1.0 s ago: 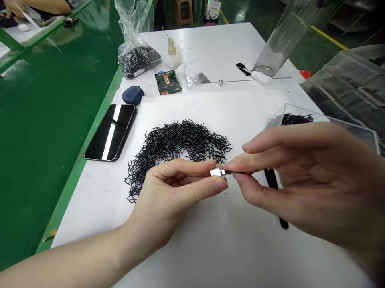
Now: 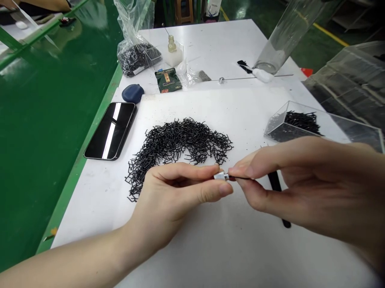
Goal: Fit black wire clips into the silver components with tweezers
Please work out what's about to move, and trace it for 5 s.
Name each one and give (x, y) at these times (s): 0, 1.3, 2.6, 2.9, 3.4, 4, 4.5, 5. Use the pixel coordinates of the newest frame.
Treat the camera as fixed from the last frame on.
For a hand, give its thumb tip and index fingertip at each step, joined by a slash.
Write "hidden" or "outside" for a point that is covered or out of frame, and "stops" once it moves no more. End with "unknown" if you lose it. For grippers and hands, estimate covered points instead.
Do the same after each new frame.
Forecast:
small silver metal component: (221, 176) (221, 174) (230, 219) (230, 215) (230, 215) (230, 215) hidden hidden
black wire clip: (239, 178) (239, 174) (246, 147) (246, 149) (245, 161) (302, 95) hidden hidden
black tweezers: (276, 187) (276, 187) (276, 187) (276, 187) (276, 187) (276, 187) (276, 187) (275, 171)
left hand: (254, 188)/(222, 177) (249, 195)/(217, 173) (238, 218)/(244, 215) (239, 225)/(249, 158) (211, 205)/(254, 163) (213, 211)/(243, 210) (224, 218)/(247, 228) (237, 243)/(245, 255)
right hand: (239, 167)/(242, 182) (238, 169)/(239, 191) (237, 151)/(263, 145) (237, 155)/(264, 147) (243, 159)/(260, 171) (301, 100)/(307, 99) (268, 166)/(285, 159) unknown

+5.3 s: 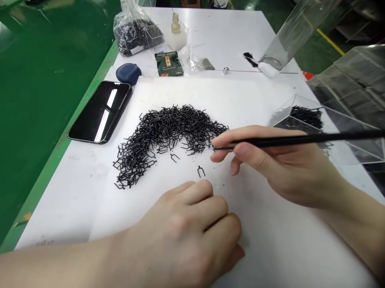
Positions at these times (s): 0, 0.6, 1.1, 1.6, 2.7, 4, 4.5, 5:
black tweezers: (301, 140) (248, 150) (246, 150) (244, 148) (245, 150) (276, 145) (271, 151) (270, 152)
left hand: (243, 238)/(225, 248) (237, 242)/(218, 257) (242, 247)/(219, 260) (241, 244)/(220, 261) (242, 248)/(220, 259) (220, 192)/(206, 211) (218, 188)/(205, 215) (217, 191)/(207, 214)
right hand: (222, 150)/(214, 152) (206, 162)/(201, 163) (206, 162)/(201, 162) (207, 159)/(200, 157) (208, 161)/(201, 161) (229, 190)/(232, 191) (225, 192)/(228, 192) (232, 190)/(228, 192)

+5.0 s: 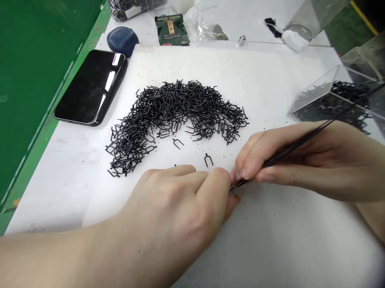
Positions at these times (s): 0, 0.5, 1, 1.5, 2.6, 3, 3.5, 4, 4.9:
black tweezers: (309, 136) (308, 134) (310, 129) (326, 103) stops
left hand: (228, 183)/(214, 209) (216, 183)/(211, 211) (231, 186)/(216, 210) (233, 188)/(210, 212) (234, 189)/(225, 193) (228, 189)/(219, 204) (228, 192)/(228, 195) (226, 191)/(224, 193) (224, 190)/(224, 193)
right hand: (246, 183)/(244, 186) (242, 187)/(245, 187) (240, 187)/(245, 186) (247, 136)/(256, 144) (240, 133)/(245, 137) stops

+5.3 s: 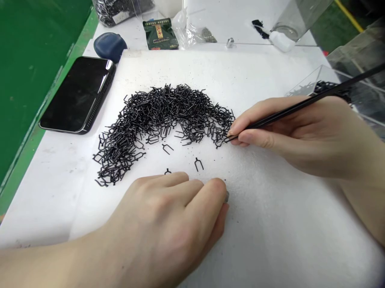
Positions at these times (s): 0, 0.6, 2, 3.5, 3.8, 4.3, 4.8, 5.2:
small silver metal component: (227, 196) hidden hidden hidden hidden (221, 191) stops
black tweezers: (307, 102) (306, 104) (304, 105) (303, 106) (305, 105) (315, 107) (303, 145) (298, 150)
left hand: (217, 195)/(217, 198) (212, 193)/(217, 199) (211, 195)/(216, 202) (209, 195)/(212, 205) (208, 193)/(212, 203) (217, 189)/(207, 202) (214, 188)/(203, 208) (215, 187)/(204, 208)
right hand: (229, 137)/(232, 140) (229, 137)/(233, 141) (229, 138)/(233, 140) (229, 137)/(232, 139) (229, 137)/(232, 141) (239, 135)/(248, 144) (237, 188)/(245, 195) (235, 187)/(236, 193)

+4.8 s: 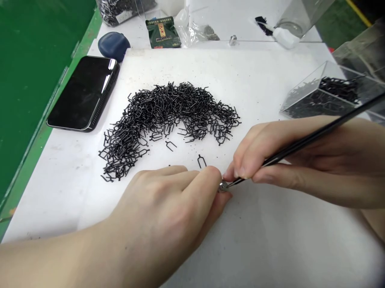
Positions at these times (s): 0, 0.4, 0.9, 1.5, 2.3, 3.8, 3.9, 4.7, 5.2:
black tweezers: (307, 140) (302, 145) (301, 149) (317, 144) (319, 125) (326, 121) (327, 118) (326, 118) (324, 119)
left hand: (216, 184)/(206, 204) (218, 182)/(206, 204) (220, 182)/(209, 207) (217, 206)/(206, 237) (264, 234)/(212, 234) (244, 227)/(229, 205) (240, 225)/(227, 206) (231, 226)/(224, 207) (235, 225)/(225, 208)
right hand: (240, 183)/(248, 190) (238, 183)/(239, 188) (238, 183)/(240, 189) (239, 185)/(240, 194) (239, 183)/(239, 184) (237, 178)/(242, 185) (238, 182)/(242, 184) (240, 183)/(241, 186) (241, 183)/(241, 188)

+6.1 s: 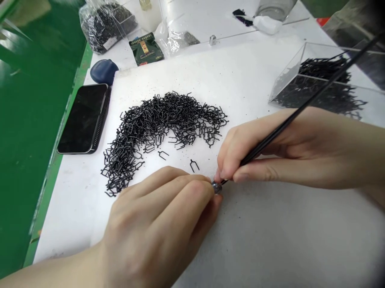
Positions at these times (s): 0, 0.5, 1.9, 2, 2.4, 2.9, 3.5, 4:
small silver metal component: (217, 186) (217, 187) hidden hidden (210, 176) (206, 160) (210, 160) (209, 155)
black tweezers: (298, 112) hidden (293, 180) stops
black wire clip: (194, 166) (194, 166) (188, 169) (203, 162) (235, 128) (248, 127) (236, 137) hidden
left hand: (204, 188)/(208, 210) (201, 187)/(207, 207) (218, 207)/(217, 225) (220, 209)/(225, 223) (210, 189)/(233, 173) (219, 185)/(213, 155) (238, 191)/(211, 155) (227, 162)/(214, 141)
right hand: (232, 191)/(226, 189) (231, 162)/(238, 171) (195, 171)/(204, 177) (197, 164)/(218, 169) (233, 127)/(256, 127) (236, 133)/(262, 135) (239, 144)/(240, 154) unknown

